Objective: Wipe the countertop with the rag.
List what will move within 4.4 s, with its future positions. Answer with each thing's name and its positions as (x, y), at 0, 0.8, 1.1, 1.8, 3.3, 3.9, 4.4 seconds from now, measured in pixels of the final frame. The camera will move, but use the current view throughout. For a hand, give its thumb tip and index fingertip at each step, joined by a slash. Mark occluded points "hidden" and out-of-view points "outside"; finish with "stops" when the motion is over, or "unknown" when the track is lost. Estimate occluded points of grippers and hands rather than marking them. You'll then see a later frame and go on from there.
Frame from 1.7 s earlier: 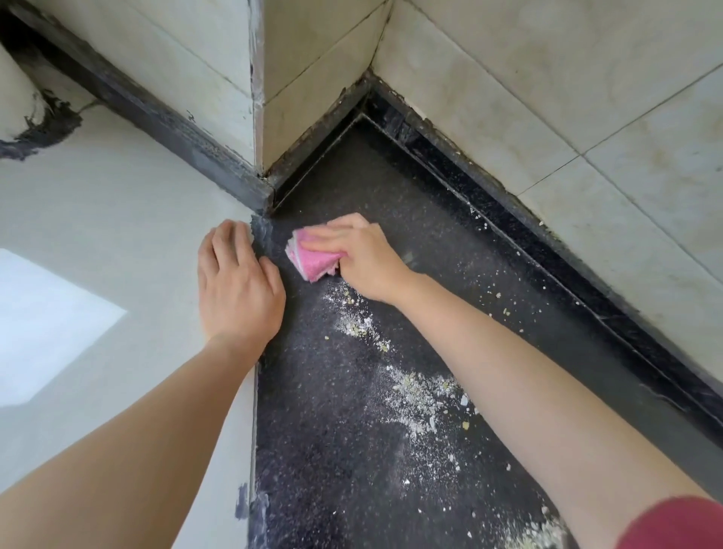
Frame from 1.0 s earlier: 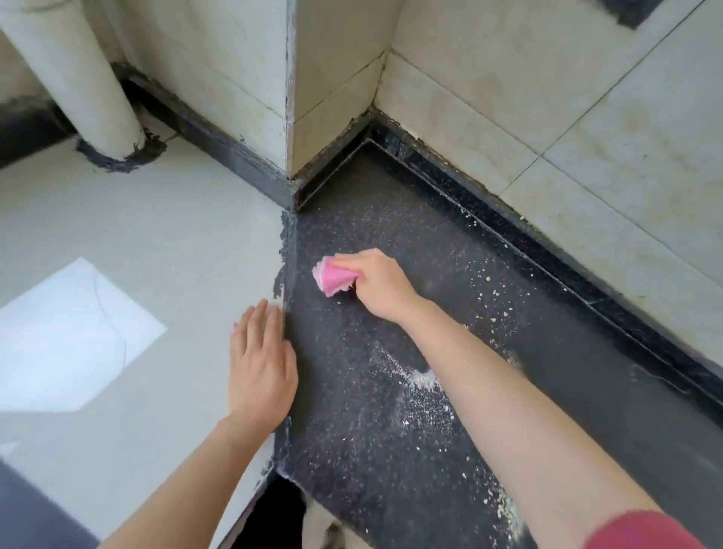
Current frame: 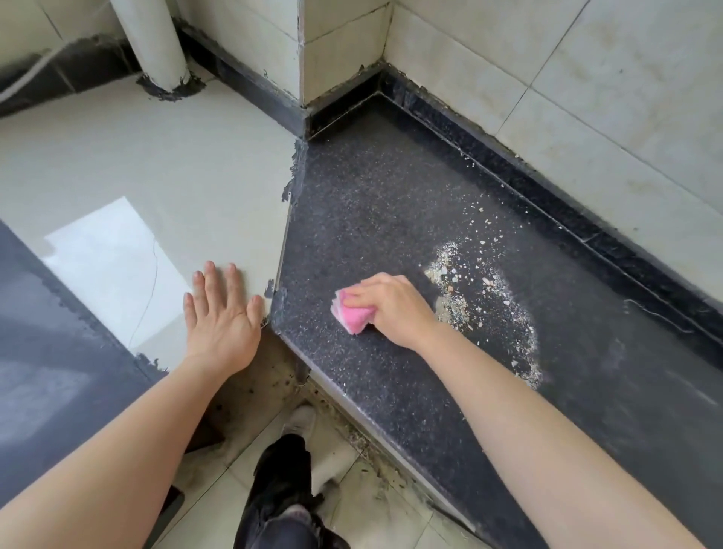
pink rag: (352, 311) (424, 350) (450, 207) (476, 178) (553, 218) (512, 197) (529, 210)
pile of pale crumbs: (480, 306) (479, 314) (461, 341) stops
left hand: (253, 295)/(226, 265) (277, 286)/(257, 250) (364, 220)/(354, 188) (406, 170)/(401, 151) (404, 177)/(397, 163) stops
right hand: (362, 307)/(340, 298) (438, 334)/(409, 343) (474, 219)/(441, 202) (490, 175)/(479, 185) (565, 231)/(543, 220) (531, 204)/(514, 188) (544, 216)/(531, 199)

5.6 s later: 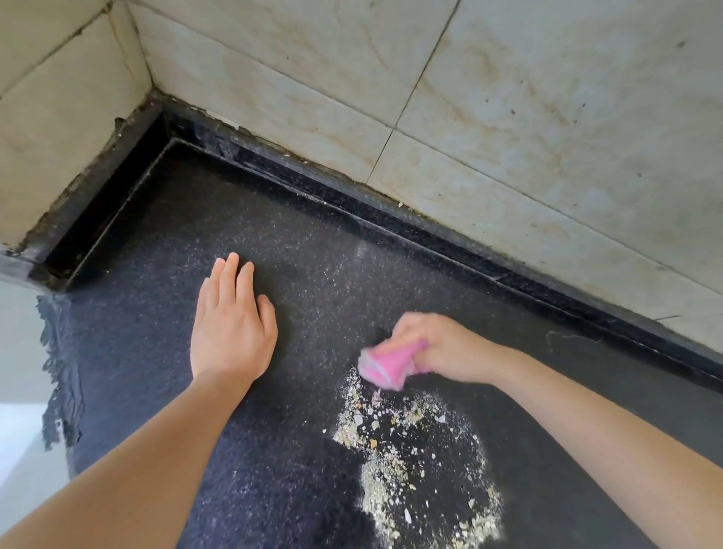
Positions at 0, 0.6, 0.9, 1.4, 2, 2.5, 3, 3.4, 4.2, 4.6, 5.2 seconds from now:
pink rag: (390, 363) (337, 406) (402, 521) (401, 412) (504, 396) (480, 526) outside (497, 481) outside (422, 542) outside
pile of pale crumbs: (413, 462) (420, 512) (446, 538) (432, 523) (425, 499) outside outside outside outside outside outside
left hand: (259, 294)/(242, 264) (249, 318)/(241, 285) (264, 476)/(255, 428) outside/(277, 520) outside/(282, 522) outside/(282, 513) outside/(283, 517) outside/(285, 520) outside/(292, 524) outside/(291, 524) outside
right hand: (414, 362)/(398, 369) (364, 399)/(318, 394) (428, 497)/(378, 515) (414, 409)/(383, 424) (513, 404)/(492, 373) (486, 532)/(455, 521) outside (489, 474)/(471, 475) outside outside/(411, 523) outside

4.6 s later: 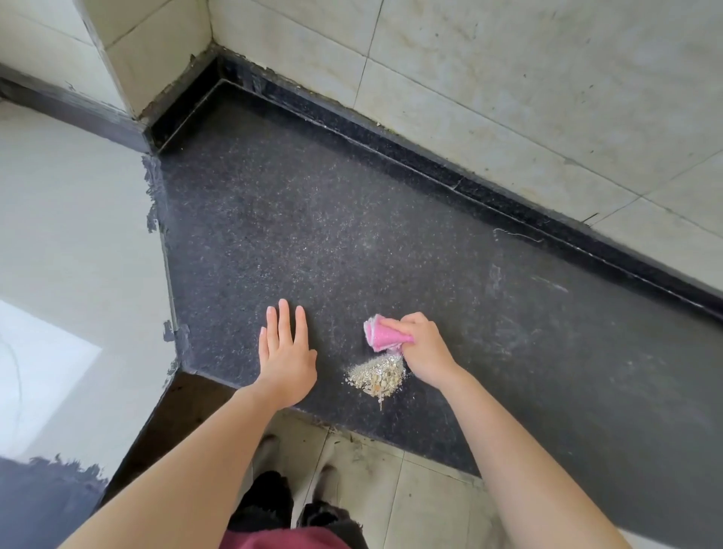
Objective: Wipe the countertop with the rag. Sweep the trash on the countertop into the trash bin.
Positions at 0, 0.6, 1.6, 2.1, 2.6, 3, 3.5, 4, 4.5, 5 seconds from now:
pink rag: (384, 334) (409, 371) outside hidden outside outside hidden outside outside (442, 436)
trash bin with black liner: hidden hidden outside outside outside outside outside outside outside (301, 529)
left hand: (309, 345)/(294, 303) (323, 398)/(317, 356) outside unknown
right hand: (406, 340)/(377, 322) (422, 376)/(391, 372) outside unknown

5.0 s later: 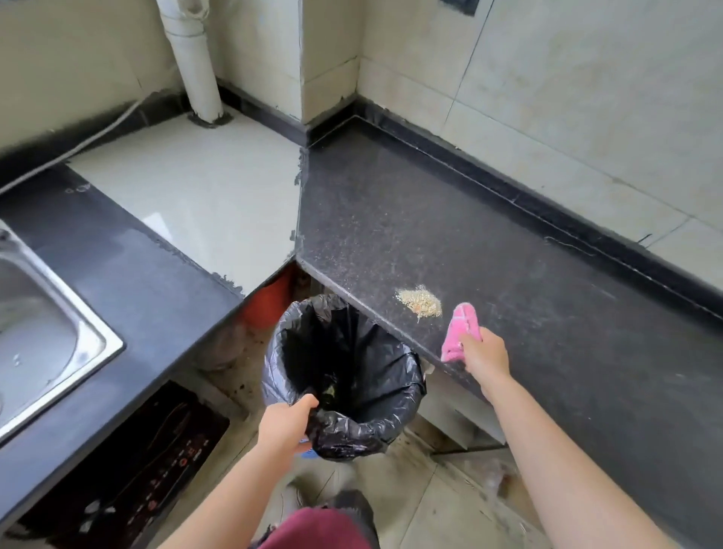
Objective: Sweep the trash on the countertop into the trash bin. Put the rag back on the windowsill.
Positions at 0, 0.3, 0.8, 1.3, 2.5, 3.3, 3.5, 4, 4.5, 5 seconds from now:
pink rag: (460, 332) (461, 305) (396, 305) (456, 295) (211, 520) outside outside outside outside outside
trash bin with black liner: (345, 376) (356, 361) (357, 356) (360, 362) outside outside outside outside outside outside
pile of pale crumbs: (419, 302) (419, 302) (401, 324) (360, 377) outside outside outside outside hidden hidden
left hand: (315, 403)/(309, 418) (330, 383)/(321, 397) (334, 376)/(322, 390) (338, 382)/(327, 397) outside outside outside outside unknown
right hand: (467, 335)/(458, 338) (465, 299)/(461, 299) (408, 309)/(387, 293) (451, 283)/(442, 290) (215, 544)/(220, 523) outside outside outside outside outside

